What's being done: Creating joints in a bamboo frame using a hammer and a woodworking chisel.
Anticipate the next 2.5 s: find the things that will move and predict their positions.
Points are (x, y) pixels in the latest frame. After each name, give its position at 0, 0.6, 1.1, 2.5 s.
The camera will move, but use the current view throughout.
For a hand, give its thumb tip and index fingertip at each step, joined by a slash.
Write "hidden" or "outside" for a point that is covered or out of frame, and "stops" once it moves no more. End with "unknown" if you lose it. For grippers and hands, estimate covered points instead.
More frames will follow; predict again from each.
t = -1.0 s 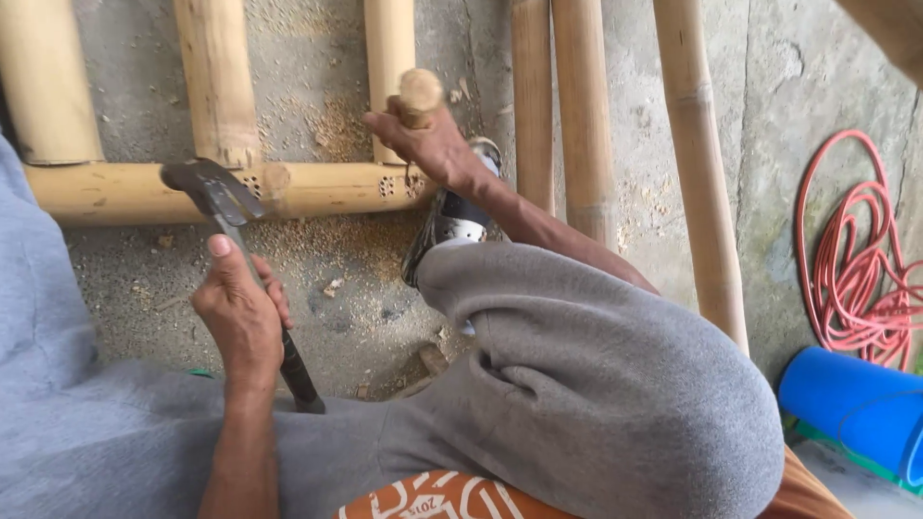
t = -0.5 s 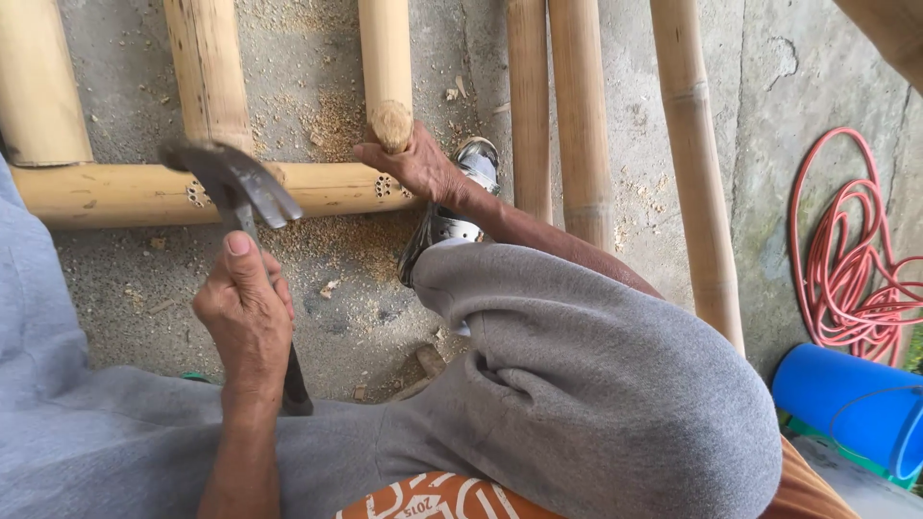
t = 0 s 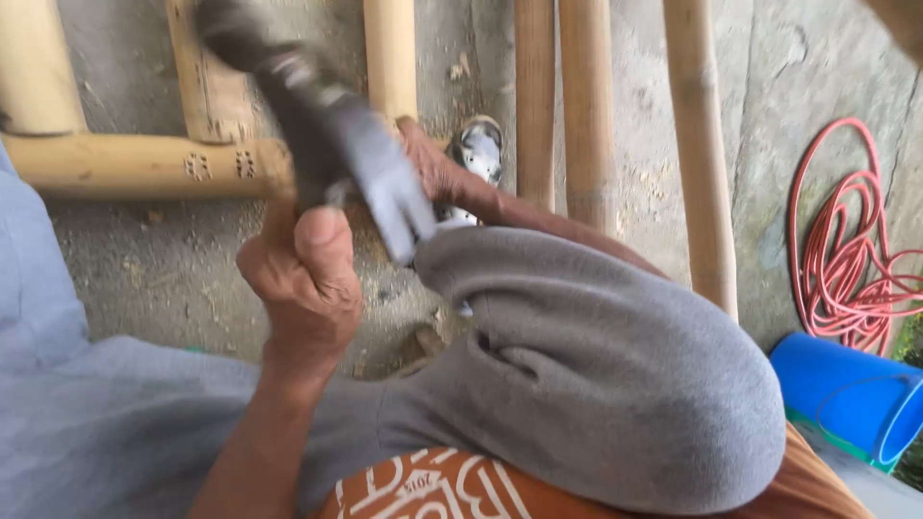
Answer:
claw hammer with black handle: (320, 166) (360, 200) (285, 204) (302, 220)
wooden-handled chisel: (404, 150) (405, 163) (426, 127) (427, 113)
left hand: (328, 226)/(340, 224) (345, 240)/(355, 264) (285, 227)/(313, 266) (306, 252)/(326, 281)
right hand: (372, 174)/(362, 163) (374, 178)/(375, 166) (380, 119)/(402, 140) (380, 120)/(401, 127)

